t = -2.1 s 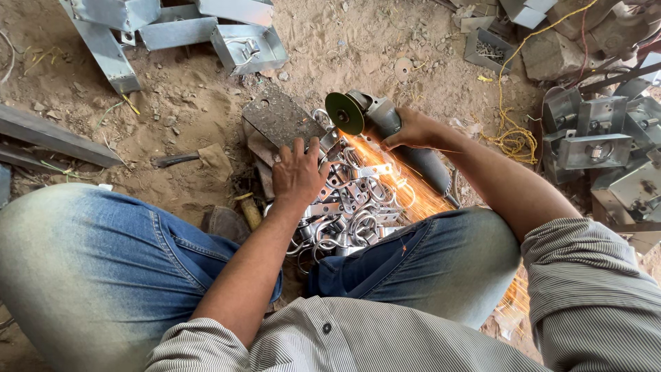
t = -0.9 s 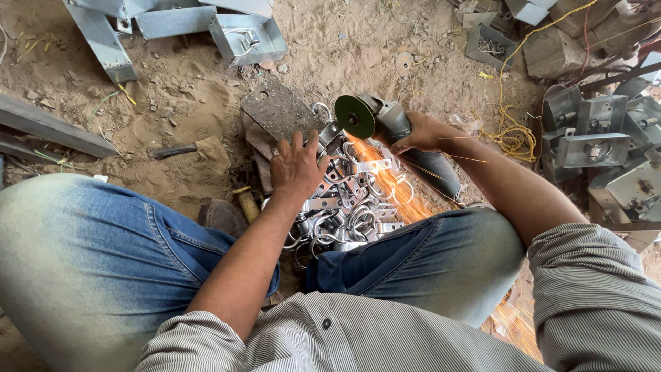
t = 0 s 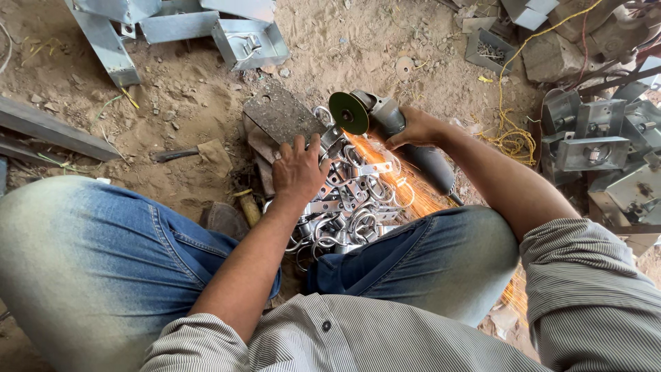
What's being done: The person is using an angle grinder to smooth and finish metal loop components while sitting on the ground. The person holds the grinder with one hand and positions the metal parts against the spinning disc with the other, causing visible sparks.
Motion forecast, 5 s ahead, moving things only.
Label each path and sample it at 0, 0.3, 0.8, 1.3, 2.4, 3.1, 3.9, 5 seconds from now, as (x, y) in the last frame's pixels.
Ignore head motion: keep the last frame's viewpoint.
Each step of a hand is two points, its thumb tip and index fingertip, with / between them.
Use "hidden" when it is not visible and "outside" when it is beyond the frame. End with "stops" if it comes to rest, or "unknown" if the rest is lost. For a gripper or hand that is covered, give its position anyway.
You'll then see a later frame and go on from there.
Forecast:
angle grinder with green disc: (395, 138) (403, 144) (396, 138) (423, 110) (492, 113) (481, 114) (471, 93) (476, 107)
shiny metal strap with ring: (319, 208) (319, 208) (319, 208) (319, 208) (319, 208) (319, 208) (315, 180) (291, 104)
left hand: (330, 163)/(313, 134) (331, 163)/(314, 135) (332, 164)/(315, 135) (322, 174)/(314, 138) (44, 246)/outside (295, 229)/(297, 211) (317, 203)/(300, 203) (288, 152)/(264, 109)
right hand: (390, 148)/(394, 122) (398, 156)/(403, 128) (392, 149)/(396, 124) (416, 124)/(429, 100) (490, 98)/(495, 90) (463, 115)/(483, 101) (460, 106)/(482, 91) (460, 118)/(478, 102)

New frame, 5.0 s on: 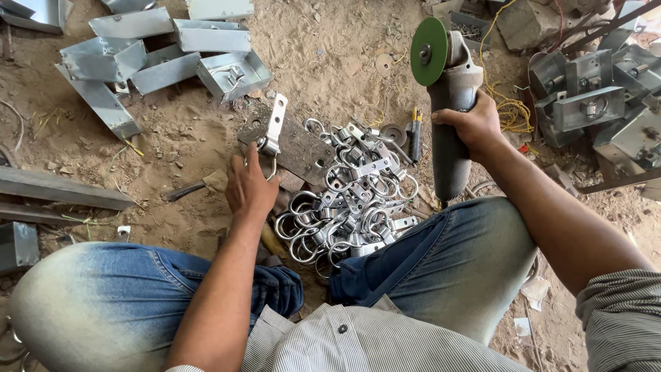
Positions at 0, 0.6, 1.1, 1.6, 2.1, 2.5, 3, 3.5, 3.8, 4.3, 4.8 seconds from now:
angle grinder with green disc: (450, 103) (452, 106) (451, 108) (432, 112) (368, 130) (368, 130) (370, 142) stops
shiny metal strap with ring: (273, 134) (273, 130) (275, 133) (303, 142) (294, 145) (292, 150) (293, 153) (297, 154) stops
left hand: (279, 180)/(249, 143) (275, 173)/(255, 133) (282, 175)/(260, 138) (305, 173)/(285, 141) (297, 166)/(279, 147) (298, 169)/(281, 149) (299, 171)/(280, 151) (300, 172)/(282, 152) stops
right hand: (436, 116)/(452, 97) (436, 116)/(455, 99) (435, 120)/(452, 103) (418, 125)/(441, 99) (360, 145)/(371, 106) (365, 148)/(368, 123) (368, 156)/(368, 132) stops

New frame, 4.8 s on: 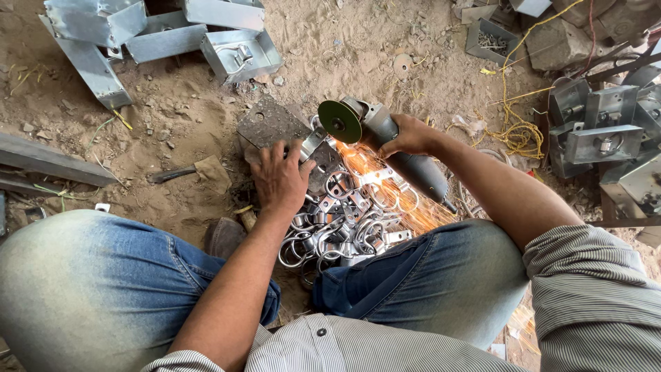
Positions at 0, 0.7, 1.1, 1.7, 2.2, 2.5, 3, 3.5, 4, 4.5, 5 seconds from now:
angle grinder with green disc: (385, 142) (384, 140) (382, 138) (375, 134) (380, 133) (376, 133) (377, 133) (376, 127) (388, 133) (394, 137) (387, 128)
shiny metal strap with ring: (309, 145) (311, 146) (310, 145) (299, 142) (303, 139) (304, 142) (303, 142) (313, 144) (320, 147) stops
left hand: (313, 164)/(297, 140) (318, 164)/(301, 141) (318, 162)/(302, 140) (300, 165)/(287, 145) (304, 164)/(290, 143) (305, 164)/(291, 144) (303, 163)/(289, 142) (319, 160)/(302, 136) (325, 166)/(309, 143) stops
right hand: (383, 156)/(385, 132) (383, 153)/(386, 127) (383, 153)/(392, 117) (375, 152)/(375, 120) (376, 151)/(378, 120) (374, 154)/(376, 125) (377, 154)/(377, 124) (371, 142)/(378, 110) (386, 148)/(387, 123) (391, 153)/(391, 129) (385, 147)/(386, 121)

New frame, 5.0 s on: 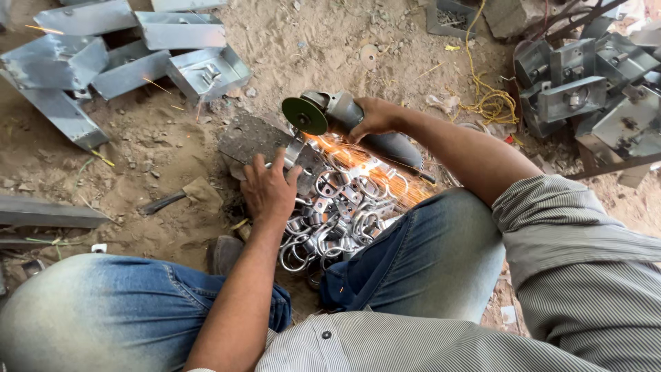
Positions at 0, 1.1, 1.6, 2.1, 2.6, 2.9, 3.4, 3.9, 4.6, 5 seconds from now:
angle grinder with green disc: (354, 125) (354, 124) (357, 126) (361, 126) (367, 131) (369, 133) (363, 130) (374, 138) (380, 126) (363, 133)
left hand: (301, 171)/(282, 150) (302, 171)/(284, 150) (303, 172)/(285, 150) (303, 172)/(285, 150) (302, 172)/(285, 151) (302, 172)/(285, 151) (303, 172)/(285, 151) (303, 171)/(286, 150) (299, 172)/(283, 163) (299, 169)/(285, 166)
right hand: (355, 143)/(353, 118) (353, 140)/(355, 113) (357, 143)/(354, 119) (357, 142)/(362, 108) (366, 148)/(364, 127) (365, 149)/(366, 123) (363, 146)/(362, 124) (373, 154)/(373, 132) (378, 141)/(382, 114) (364, 147)/(364, 121)

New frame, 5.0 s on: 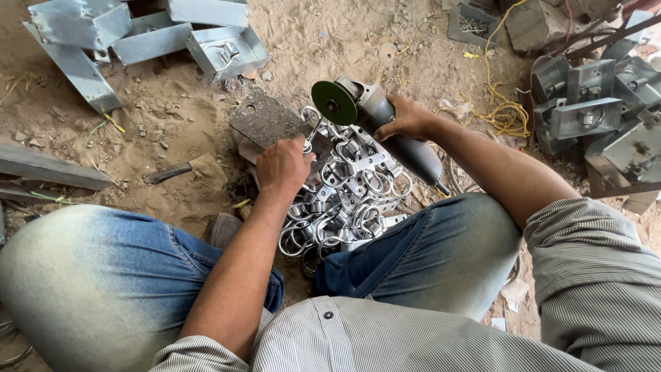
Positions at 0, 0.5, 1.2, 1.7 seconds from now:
left hand: (313, 154)/(299, 150) (314, 155)/(300, 150) (314, 154)/(300, 150) (299, 148)/(295, 139)

